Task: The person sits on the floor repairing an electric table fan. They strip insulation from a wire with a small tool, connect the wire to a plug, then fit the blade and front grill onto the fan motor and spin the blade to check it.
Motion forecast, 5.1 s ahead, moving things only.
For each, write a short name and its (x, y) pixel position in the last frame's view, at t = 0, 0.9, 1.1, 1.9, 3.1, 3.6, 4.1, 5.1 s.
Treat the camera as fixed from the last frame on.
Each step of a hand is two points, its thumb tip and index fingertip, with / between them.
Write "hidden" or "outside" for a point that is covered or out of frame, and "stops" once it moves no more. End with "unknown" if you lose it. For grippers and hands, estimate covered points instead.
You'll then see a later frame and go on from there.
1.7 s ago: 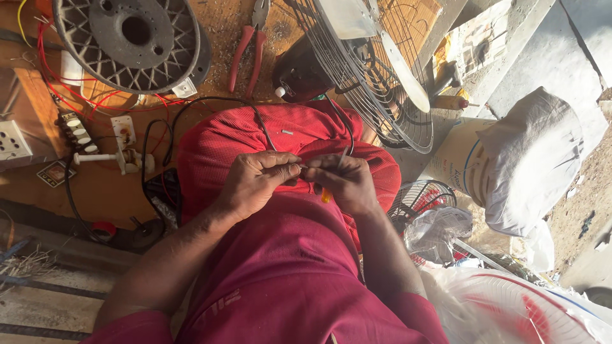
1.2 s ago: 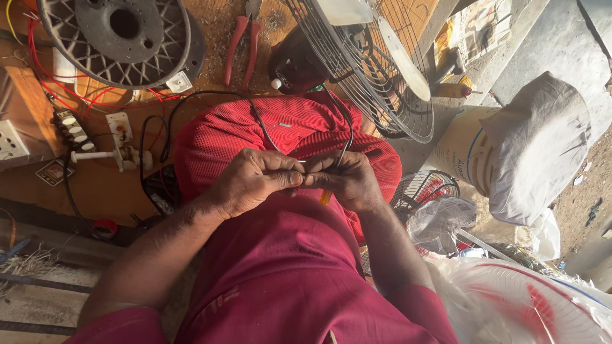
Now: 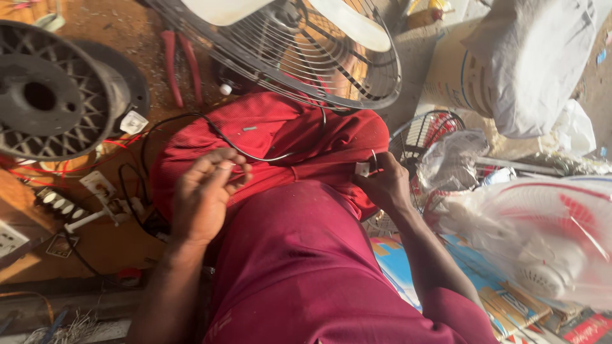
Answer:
small screwdriver with orange handle: (376, 166) (290, 133) (314, 139) (384, 155) (333, 153) (343, 159) (322, 157) (313, 170)
white plastic plug casing half: (133, 122) (133, 122) (133, 122) (133, 122) hidden hidden hidden (274, 190)
white plastic plug casing half: (362, 169) (264, 147) (312, 138) (363, 159) (304, 141) (315, 144) (289, 140) (373, 165)
left hand: (225, 163)/(234, 154) (154, 135)/(162, 132) (110, 114)/(113, 115) (132, 90)/(137, 96) (124, 79)/(84, 78) (128, 66)/(99, 61) (135, 154)/(140, 155) (275, 160)/(283, 154)
right hand: (351, 176)/(370, 163) (258, 161)/(265, 128) (297, 148)/(304, 119) (356, 169)/(366, 143) (302, 136)/(299, 131) (317, 141)/(314, 137) (288, 144)/(282, 138) (285, 153)/(279, 153)

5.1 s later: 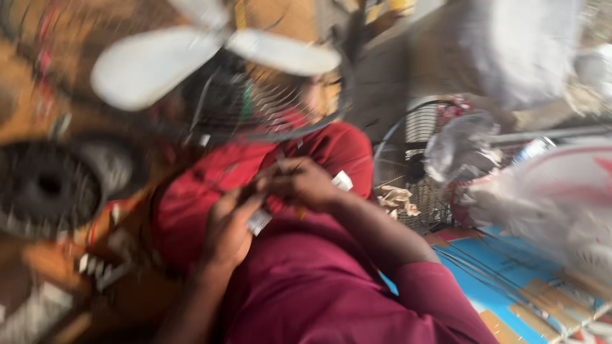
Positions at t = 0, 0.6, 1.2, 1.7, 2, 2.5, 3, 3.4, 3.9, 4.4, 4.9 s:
small screwdriver with orange handle: (295, 194) (305, 186) (302, 187) (305, 188) (306, 187) stops
white plastic plug casing half: (258, 221) (270, 212) (271, 217) (270, 212) (272, 217) (272, 215) (273, 214) (273, 214) (272, 210) (270, 216) (270, 219)
left hand: (256, 193)/(265, 184) (267, 185)/(270, 180) (264, 183)/(278, 187) (277, 191)/(276, 183) (273, 187)/(279, 185) (274, 190)/(276, 183) (275, 191)/(276, 184) (271, 187)/(280, 185) (262, 182)/(274, 178) (265, 191)/(272, 177) (271, 192)/(277, 181)
right hand: (262, 185)/(259, 185) (279, 166)/(276, 166) (276, 170)/(270, 170) (283, 172)/(278, 174) (286, 173)/(281, 174) (286, 174)/(281, 175) (286, 175)/(281, 176) (286, 175)/(282, 176) (284, 175)/(273, 167) (288, 183)/(283, 182) (292, 184)/(290, 184)

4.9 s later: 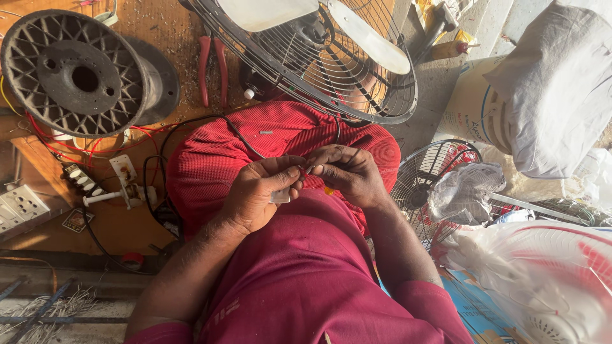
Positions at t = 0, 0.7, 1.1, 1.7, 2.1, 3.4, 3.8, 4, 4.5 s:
white plastic plug casing half: (280, 196) (287, 188) (287, 186) (286, 182) (277, 182) (265, 170) hidden hidden hidden
red plug insert with two metal pins: (305, 169) (301, 165) (300, 165) (301, 162) (303, 164) (301, 157) (296, 159) (296, 161) (297, 169)
left hand: (293, 170)/(300, 162) (296, 173)/(298, 159) (294, 169)/(295, 156) (295, 165)/(298, 152) (297, 161)/(303, 154) (290, 161)/(295, 149) (286, 161)/(292, 150) (288, 164)/(293, 152) (284, 171)/(292, 162)
right hand: (317, 170)/(314, 169) (314, 168)/(312, 161) (311, 165)/(309, 160) (310, 162)/(312, 158) (313, 160)/(312, 155) (311, 161)/(305, 156) (305, 164)/(305, 156) (305, 162)/(299, 159) (310, 172)/(304, 168)

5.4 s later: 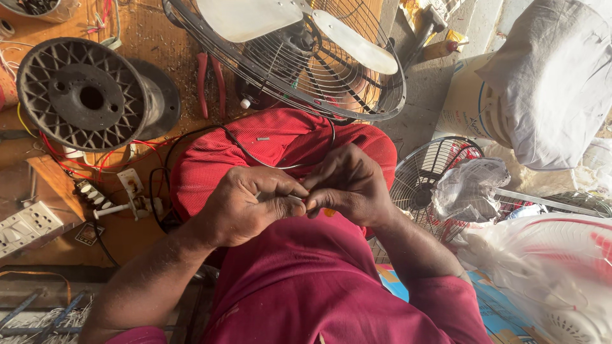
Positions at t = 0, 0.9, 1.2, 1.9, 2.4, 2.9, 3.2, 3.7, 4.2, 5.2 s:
small screwdriver with orange handle: (336, 196) (329, 173) (327, 172) (323, 176) (321, 168) (326, 169) (328, 168) (327, 172) (337, 171) (332, 182)
white plastic plug casing half: hidden (260, 177) (261, 168) (261, 170) (254, 157) (256, 164) (263, 164) (279, 154) (288, 168) (292, 162)
red plug insert with two metal pins: (302, 199) (290, 169) (292, 153) (287, 147) (283, 143) (291, 155) (297, 159) (295, 157) (301, 165) (301, 159)
left hand: (300, 206)/(305, 199) (282, 159)/(283, 152) (287, 164)/(285, 153) (285, 166)/(286, 160) (271, 143)/(282, 136) (280, 154)/(289, 147) (264, 149)/(269, 135) (278, 154)/(276, 144) (291, 169)/(291, 157) (287, 169)/(289, 156)
right hand: (320, 196)/(329, 179) (303, 167)/(295, 158) (307, 153)/(301, 145) (298, 164)/(292, 159) (299, 145)/(289, 144) (300, 162)/(296, 138) (305, 157)/(301, 147) (308, 152)/(302, 146) (309, 162)/(302, 156) (305, 171)/(301, 160)

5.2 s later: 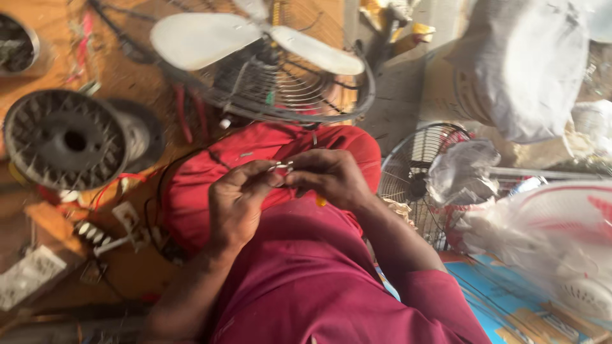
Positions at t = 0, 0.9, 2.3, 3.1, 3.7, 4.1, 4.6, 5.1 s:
small screwdriver with orange handle: (319, 183) (383, 162) (356, 178) (359, 175) (351, 180) (347, 183) (352, 185) (346, 190)
white plastic plug casing half: (277, 170) (283, 183) (303, 184) (308, 179) (312, 176) (319, 171) (326, 170) (324, 172)
white plastic plug casing half: (350, 181) (350, 181) (309, 178) (310, 175) (310, 173) (318, 169) (325, 167) (323, 169)
red plug insert with two metal pins: (286, 166) hidden (292, 181) (297, 177) (301, 172) (312, 167) (321, 167) (319, 169)
left hand: (273, 177)/(273, 165) (267, 182)/(269, 174) (284, 174)/(289, 179) (291, 167)/(294, 174) (298, 165)/(304, 170) (185, 162)/(193, 160) (154, 154)/(153, 155) (153, 135)/(133, 128)
right hand: (292, 176)/(286, 167) (356, 164)/(360, 154) (319, 194)/(313, 166) (321, 190)/(314, 169) (318, 192)/(317, 168) (323, 182)/(322, 165) (330, 180)/(331, 166) (325, 179)/(329, 172)

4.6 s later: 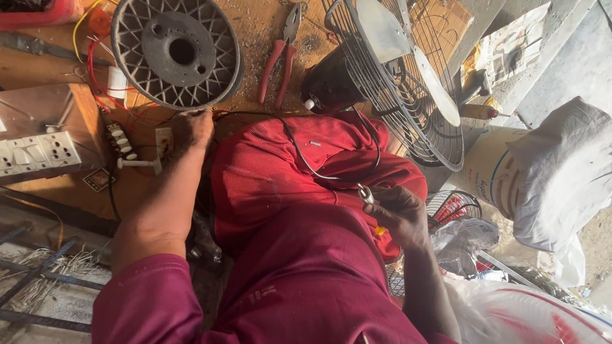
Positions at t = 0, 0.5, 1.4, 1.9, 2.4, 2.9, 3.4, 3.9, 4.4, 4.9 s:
small screwdriver with orange handle: (384, 222) (381, 224) (374, 212) (371, 212) (349, 200) (355, 207) (362, 214) (328, 175) (321, 165) (329, 167)
white plastic plug casing half: (367, 196) (367, 199) (364, 186) (364, 186) (345, 153) (346, 184) (330, 192) (292, 143) stops
white plastic plug casing half: (370, 194) (370, 197) (365, 184) (364, 184) (347, 153) (342, 179) (326, 188) (293, 142) stops
red plug insert with two metal pins: (363, 191) (364, 194) (365, 173) (365, 172) (352, 140) (359, 184) (343, 187) (297, 133) stops
left hand: (212, 99)/(209, 98) (226, 82)/(207, 64) (355, 192)/(356, 185) (356, 183)/(352, 179) (348, 171)/(355, 152) (346, 192)/(353, 185) (332, 202)/(334, 196) (304, 135)/(304, 135) (306, 140)/(306, 135) (307, 141)/(306, 135)
right hand: (367, 207)/(372, 195) (366, 206)/(371, 200) (377, 185)/(374, 180) (374, 183)/(370, 181) (351, 169)/(344, 158) (351, 199)/(359, 180) (338, 198)/(339, 177) (320, 172)/(320, 157) (313, 161)/(315, 146) (316, 144)/(316, 135)

